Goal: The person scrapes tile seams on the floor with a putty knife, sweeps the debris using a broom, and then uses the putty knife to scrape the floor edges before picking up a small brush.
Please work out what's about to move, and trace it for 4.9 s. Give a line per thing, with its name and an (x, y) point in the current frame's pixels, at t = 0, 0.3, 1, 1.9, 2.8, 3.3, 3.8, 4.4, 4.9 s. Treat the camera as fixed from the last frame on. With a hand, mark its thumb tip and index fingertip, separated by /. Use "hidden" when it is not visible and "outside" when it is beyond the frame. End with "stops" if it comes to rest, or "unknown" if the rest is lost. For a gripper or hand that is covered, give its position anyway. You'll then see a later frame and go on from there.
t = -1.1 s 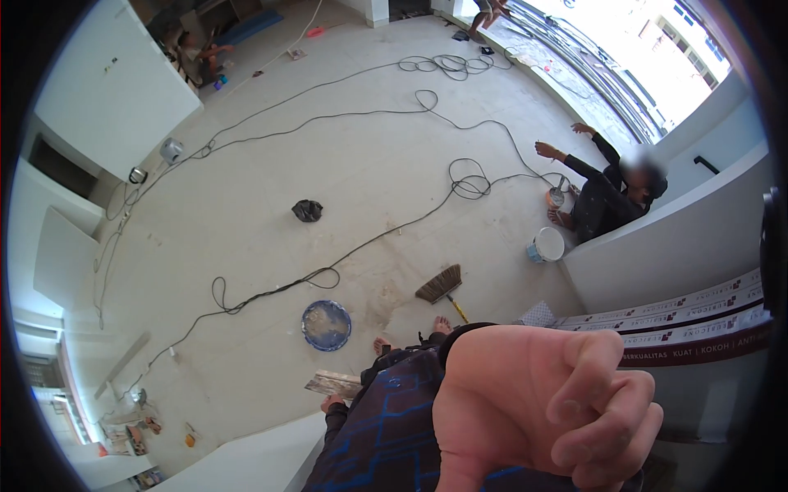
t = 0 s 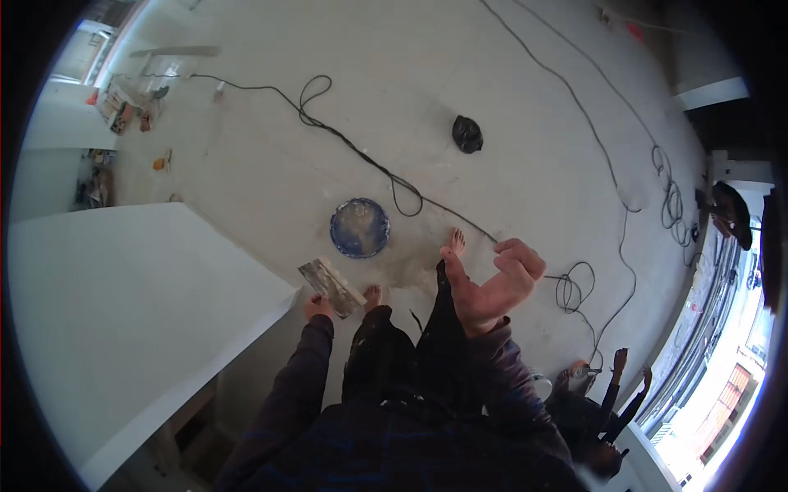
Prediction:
rectangular metal plastering trowel: (331, 288) (350, 254) (346, 265) (354, 263) (356, 266) (365, 258) stops
left hand: (325, 293)/(321, 295) (344, 259)/(339, 262) (343, 266)/(338, 268) (352, 266)/(346, 267) (352, 271)/(346, 272) (358, 264)/(355, 266) (372, 266)/(373, 270) (359, 276)/(353, 274) (342, 256)/(340, 268)
right hand: (452, 259)/(507, 263) (464, 215)/(494, 208) (428, 173)/(464, 180) (451, 174)/(473, 156) (462, 220)/(474, 199) (447, 293)/(464, 278) (444, 240)/(449, 231) (473, 321)/(492, 318) (545, 202)/(526, 196)

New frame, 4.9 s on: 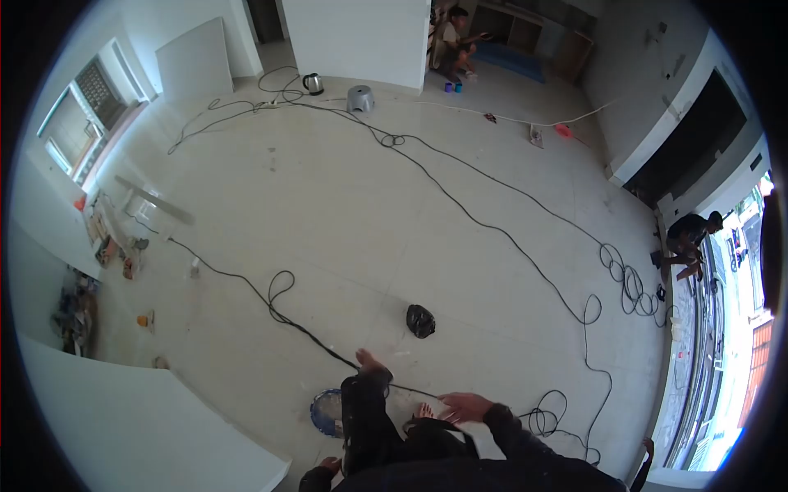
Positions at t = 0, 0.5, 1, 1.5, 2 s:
left hand: (340, 446)/(339, 451) (248, 309)/(246, 306) (211, 310)/(213, 313) (182, 287)/(187, 288) (143, 288)/(153, 294)
right hand: (450, 410)/(443, 403) (354, 305)/(362, 303) (265, 210)/(269, 212) (160, 190)/(162, 191) (123, 260)/(123, 264)

